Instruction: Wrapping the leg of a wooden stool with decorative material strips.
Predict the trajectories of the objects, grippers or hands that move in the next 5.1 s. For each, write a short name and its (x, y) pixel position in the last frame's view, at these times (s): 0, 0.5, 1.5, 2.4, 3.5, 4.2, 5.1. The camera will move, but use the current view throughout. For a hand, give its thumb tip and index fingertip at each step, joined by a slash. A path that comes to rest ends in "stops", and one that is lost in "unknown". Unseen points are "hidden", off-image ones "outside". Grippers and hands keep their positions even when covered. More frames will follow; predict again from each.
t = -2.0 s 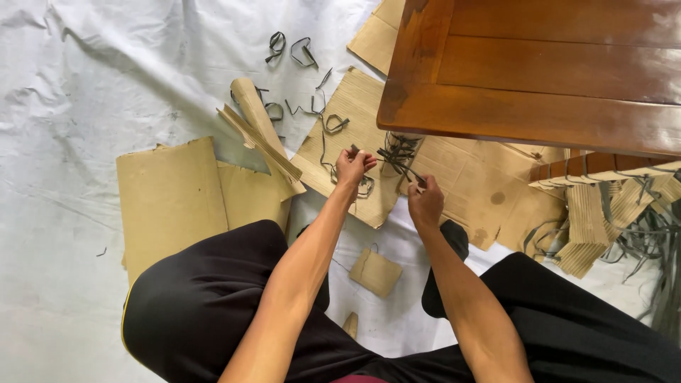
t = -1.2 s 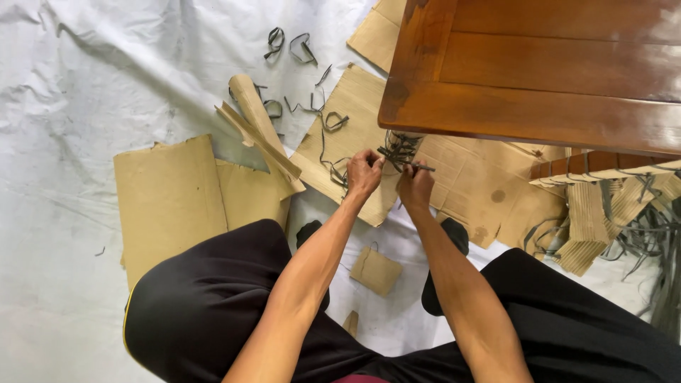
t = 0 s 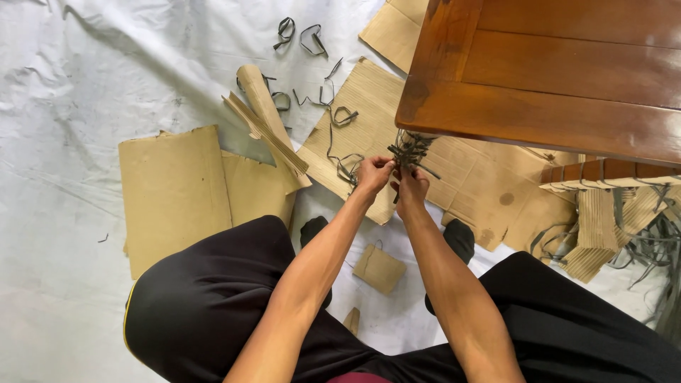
dark tie strip: (335, 160) (335, 160) (341, 157) (386, 189) (385, 214) (461, 185) (423, 191)
left hand: (392, 162)/(392, 162) (391, 165)/(388, 163) (362, 165)/(358, 163) (380, 175)/(387, 183) (365, 201)/(368, 199) (371, 160)/(370, 159) (379, 162)/(379, 164)
right hand: (403, 162)/(401, 164) (401, 163)/(396, 162) (427, 176)/(423, 181) (394, 179)/(385, 189) (401, 203)/(397, 209) (492, 165)/(489, 169) (431, 168)/(434, 163)

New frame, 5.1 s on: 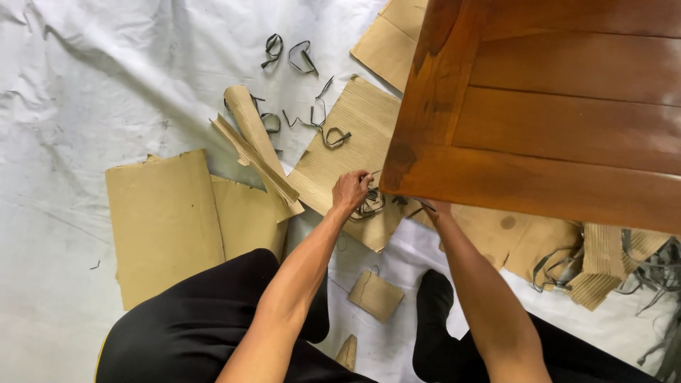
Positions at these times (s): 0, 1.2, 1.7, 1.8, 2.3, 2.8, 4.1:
dark tie strip: (415, 210) (377, 192) (380, 191) (381, 187) (381, 188) (391, 173) (384, 183)
left hand: (371, 175)/(371, 176) (379, 205)/(377, 206) (379, 186)/(377, 182) (378, 185)/(375, 179) (378, 180)/(377, 184) (361, 158)/(363, 160) (382, 174)/(385, 180)
right hand: (425, 179)/(429, 173) (384, 198)/(378, 187) (382, 195)/(382, 188) (383, 193)/(383, 186) (383, 195)/(384, 186) (423, 180)/(423, 182) (384, 187)/(380, 189)

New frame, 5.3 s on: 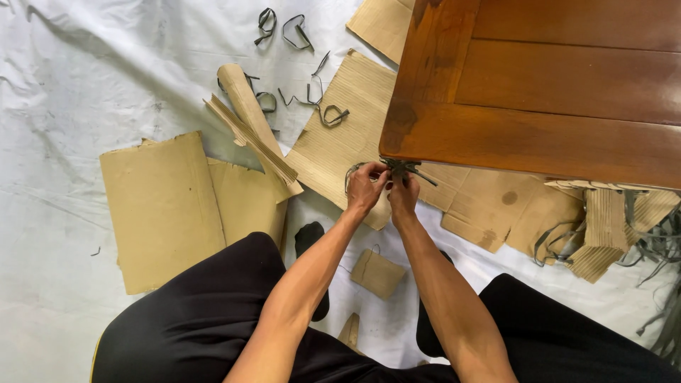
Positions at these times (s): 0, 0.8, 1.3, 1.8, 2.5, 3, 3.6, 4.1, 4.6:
dark tie strip: (390, 173) (401, 159) hidden hidden hidden hidden hidden hidden hidden
dark tie strip: (354, 172) (359, 175) (328, 170) (380, 202) (431, 194) (386, 149) (384, 170) (380, 175) (376, 184)
left hand: (386, 172)/(385, 169) (356, 181)/(353, 182) (339, 181)/(321, 167) (376, 206)/(382, 193) (351, 170)/(350, 155) (383, 152)/(382, 151) (366, 171)/(366, 169) (365, 178)/(367, 172) (367, 182)/(369, 179)
right hand: (397, 168)/(392, 172) (407, 189)/(405, 195) (396, 193)/(395, 194) (387, 185)/(383, 184) (442, 162)/(440, 164) (427, 169)/(430, 169) (405, 185)/(405, 185) (391, 198)/(389, 196) (389, 194)/(387, 184)

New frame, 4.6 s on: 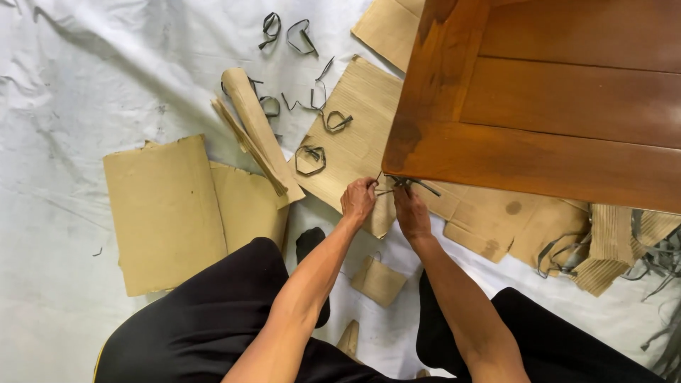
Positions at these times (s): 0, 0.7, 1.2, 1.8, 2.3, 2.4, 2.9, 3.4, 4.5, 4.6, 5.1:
left hand: (374, 184)/(376, 181) (381, 193)/(385, 192) (381, 188)/(376, 185) (381, 185)/(383, 188) (382, 182)/(377, 190) (387, 184)/(384, 189) (389, 180)/(390, 183) (390, 180)/(398, 185) (381, 174)/(383, 181) (381, 167)/(382, 175) (376, 159)/(380, 164)
right hand: (396, 197)/(394, 187) (392, 184)/(393, 181) (389, 190)/(388, 184) (392, 185)/(392, 182) (393, 186)/(399, 186) (392, 186)/(397, 186) (391, 189)/(394, 188) (394, 185)/(397, 183) (395, 185)/(398, 186) (402, 185)/(406, 186) (414, 175)/(410, 170)

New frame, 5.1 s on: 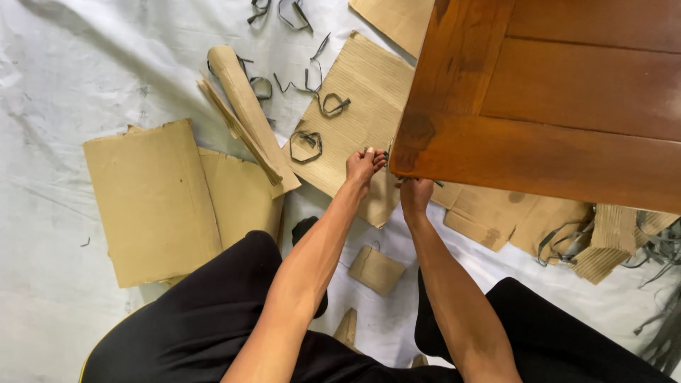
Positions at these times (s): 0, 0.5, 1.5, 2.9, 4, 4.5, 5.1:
left hand: (371, 148)/(375, 152) (380, 155)/(380, 152) (385, 166)/(387, 173) (384, 170)/(381, 166) (382, 163)/(380, 160) (380, 162)/(379, 159) (383, 165)/(383, 170)
right hand: (411, 167)/(407, 161) (398, 177)/(396, 173) (390, 174)/(386, 177) (389, 169)/(394, 169) (397, 175)/(398, 175) (396, 180)/(395, 171) (387, 180)/(386, 184)

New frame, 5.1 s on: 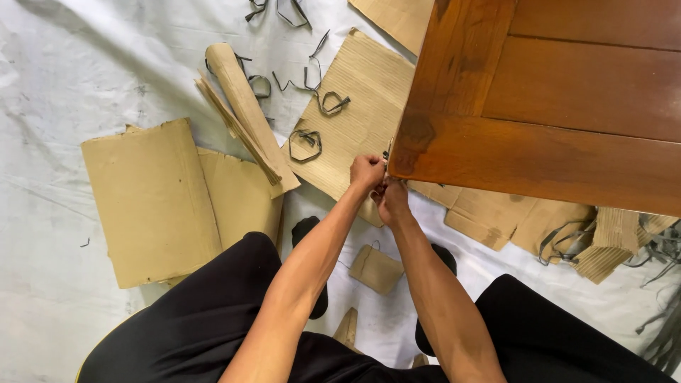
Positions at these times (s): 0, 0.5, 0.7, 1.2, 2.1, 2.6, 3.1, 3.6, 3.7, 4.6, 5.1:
wooden stool: (547, 101) (547, 101) (547, 101) (547, 101) (547, 101) (547, 101) (547, 101) (547, 101) (547, 101) outside outside
dark tie strip: (384, 172) (387, 173) (388, 173) (388, 170) (401, 154) (401, 154) hidden hidden hidden hidden hidden
coiled dark strip: (304, 146) (304, 146) (304, 146) (304, 146) (304, 146) (315, 151) (435, 251) outside outside outside outside
left hand: (383, 160)/(384, 165) (385, 166)/(382, 177) (386, 166)/(383, 170) (386, 167)/(384, 163) (357, 152)/(354, 143) (339, 154)/(337, 149) (430, 208)/(428, 200) outside outside outside outside/(621, 27)
right hand: (388, 175)/(387, 179) (390, 170)/(389, 173) (391, 171)/(391, 170) (396, 168)/(392, 170) (412, 166)/(402, 172) (415, 174)/(410, 176) (443, 170)/(428, 176) outside outside outside outside

